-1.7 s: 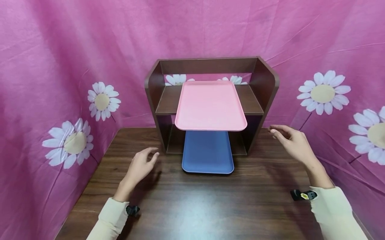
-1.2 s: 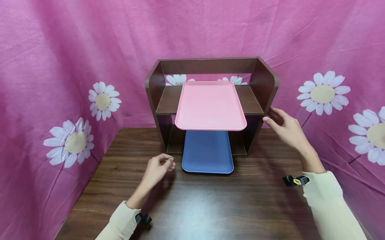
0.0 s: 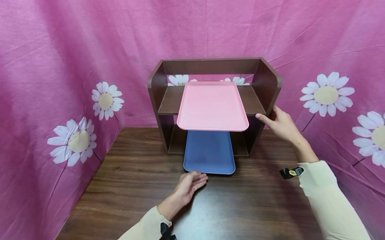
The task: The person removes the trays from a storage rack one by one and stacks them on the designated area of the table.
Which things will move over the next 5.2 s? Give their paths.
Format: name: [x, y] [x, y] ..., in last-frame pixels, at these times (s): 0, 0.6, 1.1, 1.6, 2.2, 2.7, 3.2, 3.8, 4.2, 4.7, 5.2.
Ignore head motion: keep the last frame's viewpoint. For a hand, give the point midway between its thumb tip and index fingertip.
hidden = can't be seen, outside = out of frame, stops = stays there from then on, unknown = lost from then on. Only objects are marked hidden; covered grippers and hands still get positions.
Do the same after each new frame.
blue plastic tray: [209, 148] [209, 148] [207, 147] [205, 147] [203, 145] [204, 146] [209, 149] [209, 150] [205, 152] [204, 155] [203, 160]
left hand: [205, 176] [206, 175] [204, 170] [198, 171] [198, 166] [193, 163] [191, 162] [180, 159] [169, 158] [164, 158] [162, 159]

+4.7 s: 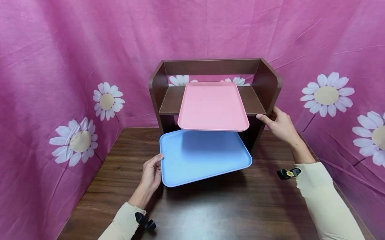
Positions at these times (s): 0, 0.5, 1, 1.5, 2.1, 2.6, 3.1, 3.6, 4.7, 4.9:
blue plastic tray: [205, 155] [204, 161] [206, 176] [205, 184] stops
left hand: [165, 158] [163, 159] [166, 170] [166, 177] [167, 179] [168, 179] [169, 179] [169, 179] [168, 175] [168, 170]

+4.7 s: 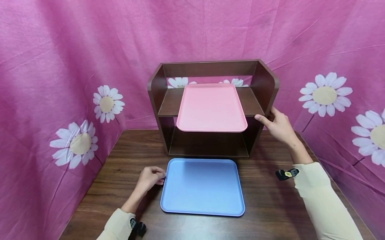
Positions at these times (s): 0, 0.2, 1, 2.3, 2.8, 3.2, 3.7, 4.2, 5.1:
left hand: [167, 176] [168, 171] [185, 151] [211, 127] [206, 125] [203, 125] [200, 127] [192, 125] [172, 124]

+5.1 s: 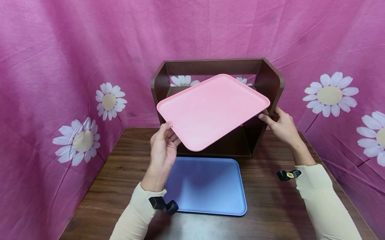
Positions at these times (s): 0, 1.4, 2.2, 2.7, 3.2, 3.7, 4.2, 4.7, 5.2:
pink plastic tray: [212, 109] [217, 134] [212, 155] [208, 164] [205, 171] [203, 175] [204, 180] [205, 183] [205, 184]
left hand: [175, 122] [163, 131] [162, 148] [162, 157] [163, 165] [164, 170] [167, 174] [170, 177] [171, 178]

